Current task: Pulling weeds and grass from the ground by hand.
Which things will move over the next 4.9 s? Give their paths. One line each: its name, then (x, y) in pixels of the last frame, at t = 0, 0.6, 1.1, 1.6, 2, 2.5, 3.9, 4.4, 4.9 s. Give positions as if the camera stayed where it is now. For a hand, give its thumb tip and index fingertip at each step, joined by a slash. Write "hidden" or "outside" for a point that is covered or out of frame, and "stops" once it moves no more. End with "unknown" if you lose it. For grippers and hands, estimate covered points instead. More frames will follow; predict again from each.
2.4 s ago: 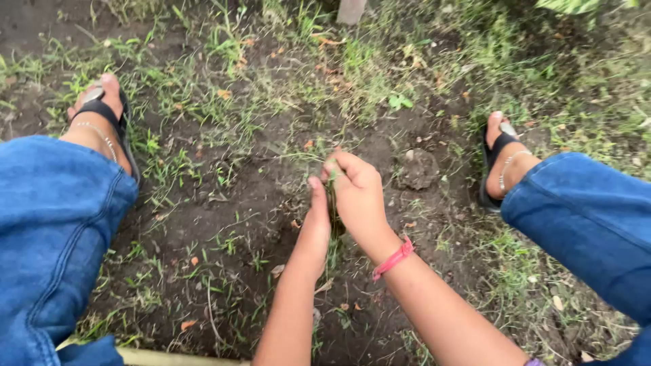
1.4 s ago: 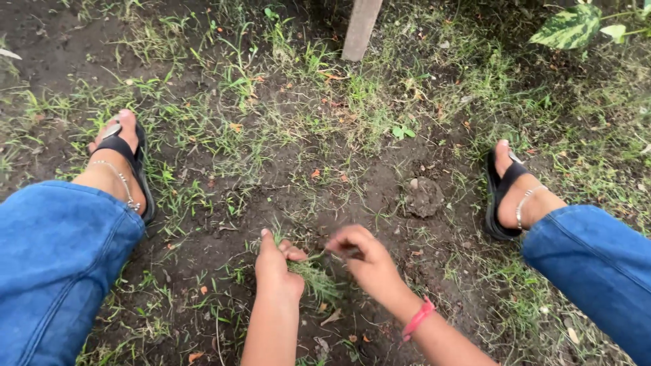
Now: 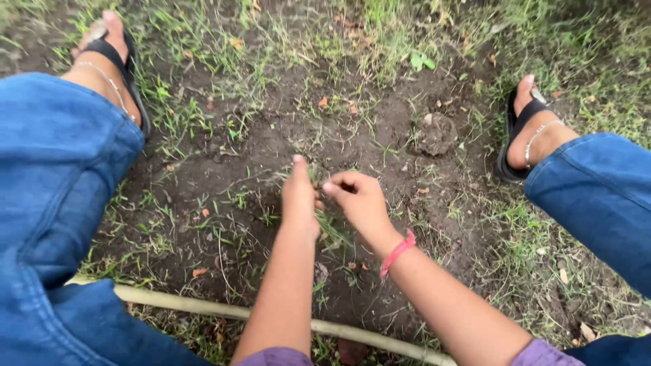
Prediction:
bunch of green grass: (323, 210) (290, 215) (290, 211) (289, 207) (284, 207) (294, 203) hidden hidden hidden
left hand: (297, 158)/(314, 172) (236, 160)/(252, 176) (245, 157)/(261, 174) (242, 155)/(254, 174) (237, 153)/(250, 172) (257, 149)/(273, 166) unknown
right hand: (327, 186)/(324, 185) (304, 271)/(286, 261) (293, 315)/(280, 308) (287, 306)/(270, 301) (285, 281)/(277, 283) (353, 152)/(354, 165) unknown

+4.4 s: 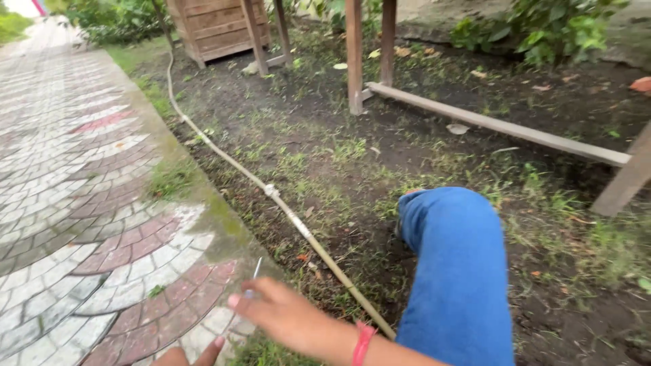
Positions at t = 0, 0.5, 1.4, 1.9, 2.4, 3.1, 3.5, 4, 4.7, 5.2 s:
left hand: (217, 345)/(179, 316) (366, 130)/(318, 110) (538, 191)/(514, 140) (540, 204)/(519, 167) (533, 222)/(527, 189) (545, 224)/(536, 195) (549, 226)/(539, 197) (547, 229)/(537, 199) (544, 228)/(533, 200) (543, 228)/(532, 200)
right hand: (234, 301)/(243, 292) (425, 151)/(436, 117) outside/(648, 140) (576, 215)/(572, 192) (561, 250)/(572, 265) (565, 237)/(567, 238) (575, 225)/(565, 232) (584, 224)/(575, 231) (611, 252)/(595, 253) (559, 239)/(576, 233)

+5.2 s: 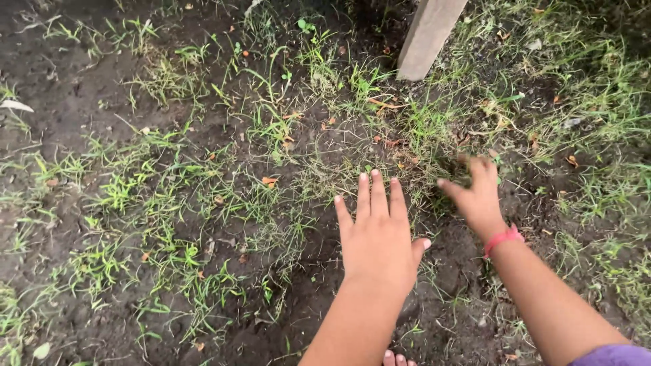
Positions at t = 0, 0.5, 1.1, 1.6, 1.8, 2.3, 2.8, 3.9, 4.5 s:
small clump of muddy grass and weeds: hidden hidden hidden hidden hidden hidden hidden (403, 186) (380, 213)
left hand: (423, 244)/(390, 175) (422, 244)/(387, 177) (418, 243)/(383, 178) (420, 243)/(386, 177) (419, 245)/(385, 178) (402, 247)/(370, 181) (402, 246)/(366, 181) (376, 170)/(403, 177) (366, 175)/(375, 202)
right hand: (442, 180)/(461, 156) (460, 152)/(449, 156) (472, 186)/(473, 183) (456, 169)/(458, 173) (459, 179)/(461, 176) (450, 176)/(460, 171) (452, 170)/(462, 175) (427, 225)/(413, 220) (432, 208)/(433, 170)

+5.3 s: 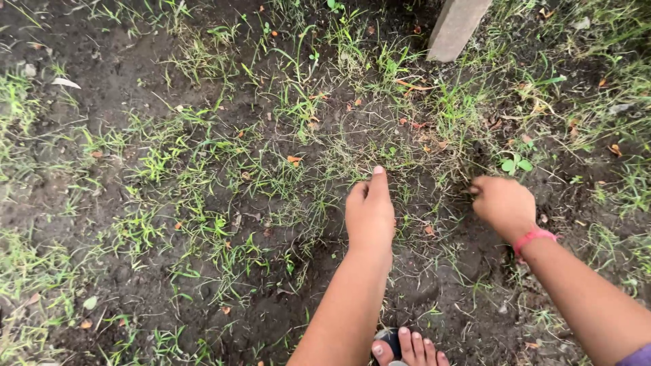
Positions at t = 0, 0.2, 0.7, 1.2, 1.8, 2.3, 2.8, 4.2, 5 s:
small clump of muddy grass and weeds: (392, 208) (391, 210) (400, 217) (373, 220) (298, 229) (357, 188) (361, 206) (385, 203) (385, 211)
left hand: (377, 169)/(388, 192) (375, 169)/(385, 192) (383, 173)/(391, 194) (346, 183)/(389, 180) (279, 194)/(291, 219) (341, 146)/(357, 169) (348, 164)/(361, 183) (367, 158)/(381, 177) (368, 169)/(379, 184)
right hand: (481, 195)/(474, 191) (480, 200)/(474, 197) (465, 209)/(455, 203) (375, 209)/(377, 202) (399, 221)/(396, 207) (386, 214)/(381, 211) (381, 221)/(374, 211) (409, 159)/(414, 150) (447, 179)/(441, 163)

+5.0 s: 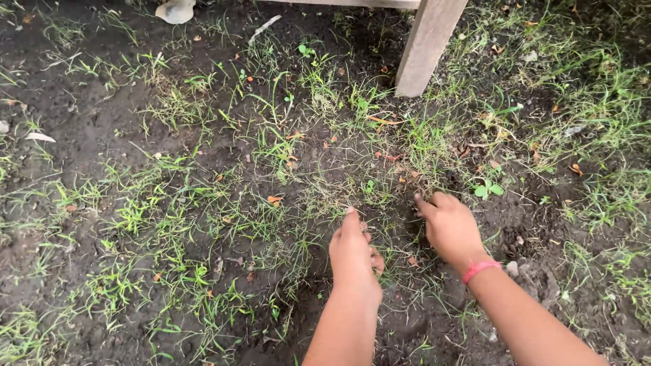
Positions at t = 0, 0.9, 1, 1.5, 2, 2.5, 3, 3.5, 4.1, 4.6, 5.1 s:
small clump of muddy grass and weeds: (370, 252) (367, 260) (361, 260) (329, 275) (350, 269) (339, 277) (332, 281) (336, 262) (321, 276) (333, 293) (346, 314)
left hand: (350, 211)/(362, 225) (346, 217)/(358, 234) (342, 219)/(356, 234) (308, 231)/(321, 244) (331, 227)/(342, 243) (319, 235)/(331, 250) (312, 239)/(324, 253) (316, 238)/(343, 238) (297, 238)/(309, 253) (312, 253)/(322, 265) (320, 269)/(329, 283)
right hand: (427, 215)/(419, 199) (399, 199)/(398, 206) (400, 204)/(398, 207) (362, 220)/(366, 179) (336, 208)/(328, 202) (334, 200)/(332, 203) (348, 205)/(347, 210) (335, 259)/(331, 252) (375, 250)/(371, 239) (364, 285)/(368, 272) (376, 286)/(365, 277)

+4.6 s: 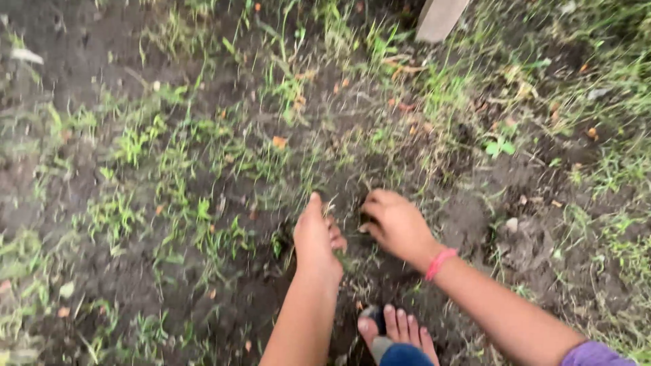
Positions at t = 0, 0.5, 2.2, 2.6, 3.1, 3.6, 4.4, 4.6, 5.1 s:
small clump of muddy grass and weeds: (334, 236) (345, 256) (65, 321) outside hidden hidden hidden hidden hidden
left hand: (313, 196)/(323, 208) (321, 212)/(329, 226) (3, 311)/(45, 318) outside unknown
right hand: (364, 229)/(369, 216) (377, 230)/(366, 222) outside unknown

